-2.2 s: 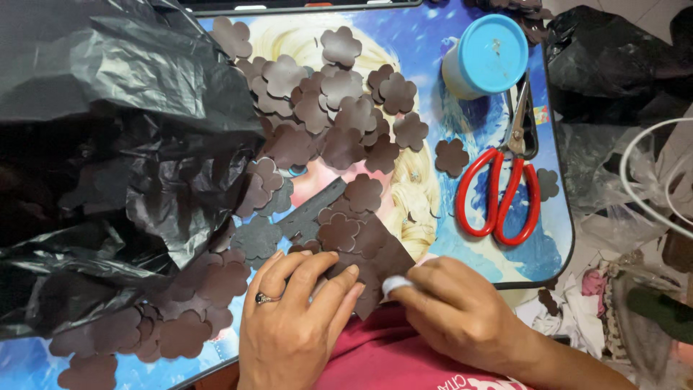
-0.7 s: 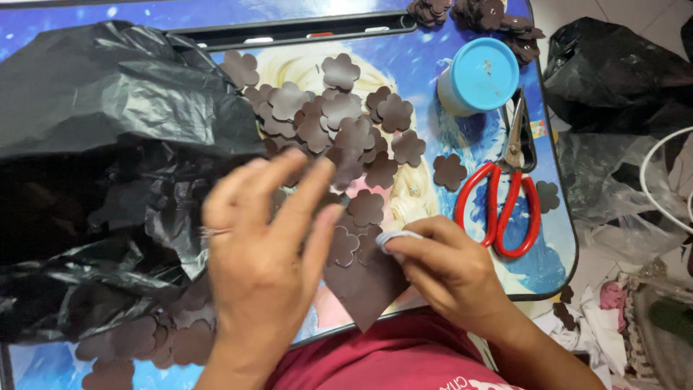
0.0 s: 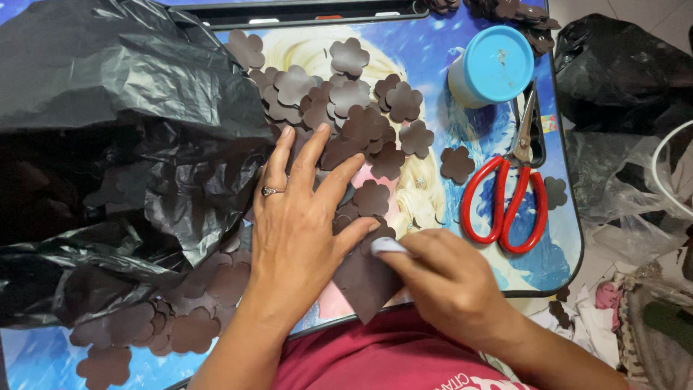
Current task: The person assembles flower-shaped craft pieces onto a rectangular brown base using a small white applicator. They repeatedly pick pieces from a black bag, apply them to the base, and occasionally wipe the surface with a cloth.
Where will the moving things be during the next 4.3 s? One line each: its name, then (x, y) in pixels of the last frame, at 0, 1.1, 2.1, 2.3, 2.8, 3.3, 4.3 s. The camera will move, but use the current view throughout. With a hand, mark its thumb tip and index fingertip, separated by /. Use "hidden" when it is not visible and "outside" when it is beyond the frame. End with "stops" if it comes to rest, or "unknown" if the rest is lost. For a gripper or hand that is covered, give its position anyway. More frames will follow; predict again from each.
small white cloth: (387, 247) (441, 226) (377, 242) (381, 220) (370, 228) (392, 206) (415, 189)
rectangular brown base: (366, 271) (371, 284) (341, 275) (351, 252) (366, 216) (366, 222) (371, 219)
brown flower cutout: (371, 198) (376, 203) (392, 208) (404, 188) (424, 178) stops
left hand: (370, 227)/(357, 161) (365, 271)/(383, 247) (351, 322)/(335, 301) (358, 298)/(347, 270) (373, 285)/(364, 248) (372, 280)/(365, 245) (372, 267)/(373, 244)
right hand: (408, 275)/(386, 250) (444, 246)/(437, 230) (392, 259)/(371, 242) (397, 239)/(378, 221) (397, 251)/(375, 222) (406, 246)/(390, 206) (420, 213)/(409, 189)

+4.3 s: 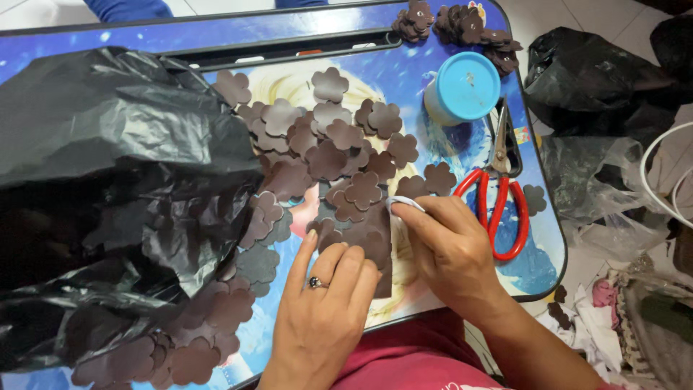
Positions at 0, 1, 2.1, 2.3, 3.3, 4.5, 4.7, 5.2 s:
small white cloth: (404, 204) (411, 202) (400, 211) (352, 253) (377, 248) (385, 248) (385, 253) (385, 273)
brown flower cutout: hidden hidden (356, 254) (344, 263) (358, 254) (362, 259) (361, 258) (368, 262)
brown flower cutout: (324, 232) (324, 232) (324, 232) (324, 232) (324, 232) (324, 232) (324, 232) (333, 244)
left hand: (367, 283)/(367, 260) (336, 226)/(327, 188) (344, 273)/(324, 255) (344, 275)/(319, 259) (348, 273)/(338, 247) (361, 282)/(340, 260) (349, 268)/(337, 246) (354, 251)/(341, 223)
right hand: (410, 227)/(398, 204) (414, 220)/(404, 203) (401, 233)/(390, 215) (377, 272)/(354, 250) (401, 262)/(377, 234) (405, 267)/(383, 247) (401, 277)/(379, 255) (400, 298)/(377, 274)

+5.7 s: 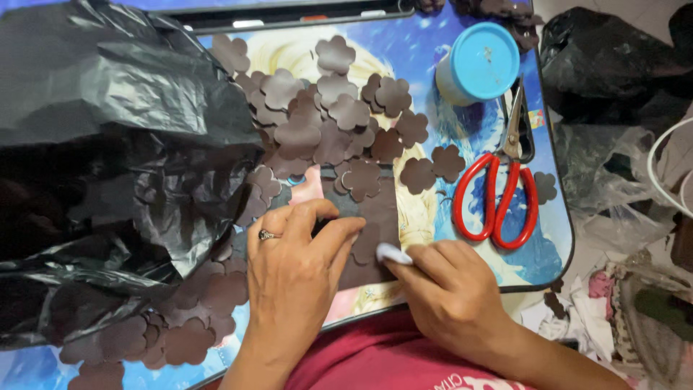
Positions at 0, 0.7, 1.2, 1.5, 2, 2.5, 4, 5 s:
small white cloth: (393, 255) (407, 275) (403, 263) (403, 256) (375, 229) (409, 221) (365, 234) (599, 169)
rectangular brown base: (366, 219) (366, 219) (366, 219) (366, 219) (366, 219) (358, 220) (346, 196) (339, 214)
dark grey flower cutout: hidden hidden (338, 203) (350, 221) (361, 248) (346, 227) stops
brown flower cutout: hidden hidden hidden hidden hidden hidden (343, 254) (366, 259)
left hand: (353, 237)/(356, 221) (350, 224)/(347, 213) (333, 229)/(316, 193) (339, 251)/(324, 228) (345, 271)/(338, 247) (370, 267)/(364, 245) (347, 260)/(331, 239) (352, 278)/(342, 249)
right hand: (410, 276)/(388, 251) (403, 279)/(395, 272) (406, 271)/(395, 262) (402, 267)/(396, 256) (387, 255)/(368, 234) (418, 242)/(405, 224) (389, 264)/(366, 236) (560, 208)/(560, 179)

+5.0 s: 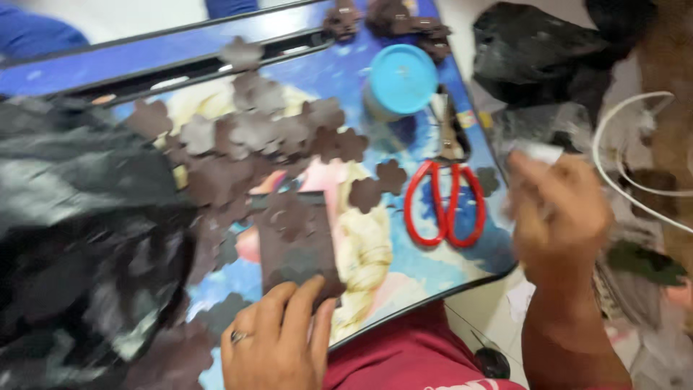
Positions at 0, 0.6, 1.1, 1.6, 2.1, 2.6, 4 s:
small white cloth: (537, 153) (485, 126) (515, 121) (511, 162) (504, 131) (569, 133) (355, 263)
rectangular brown base: (297, 247) (285, 254) (302, 251) (302, 251) (302, 251) (302, 251) (296, 248)
small bottle with red cap: hidden (469, 123) (497, 132) (502, 141) hidden hidden hidden
left hand: (329, 303)/(314, 276) (274, 280)/(262, 257) (287, 266)/(283, 249) (276, 286)/(276, 269) (296, 287)/(289, 270) (322, 280)/(315, 261) (314, 277)/(309, 264)
right hand: (512, 195)/(506, 169) (477, 137)/(476, 123) (507, 117)/(517, 103) (527, 127)/(518, 129) (466, 157)/(476, 148) (553, 152)/(556, 142) (370, 291)/(351, 266)

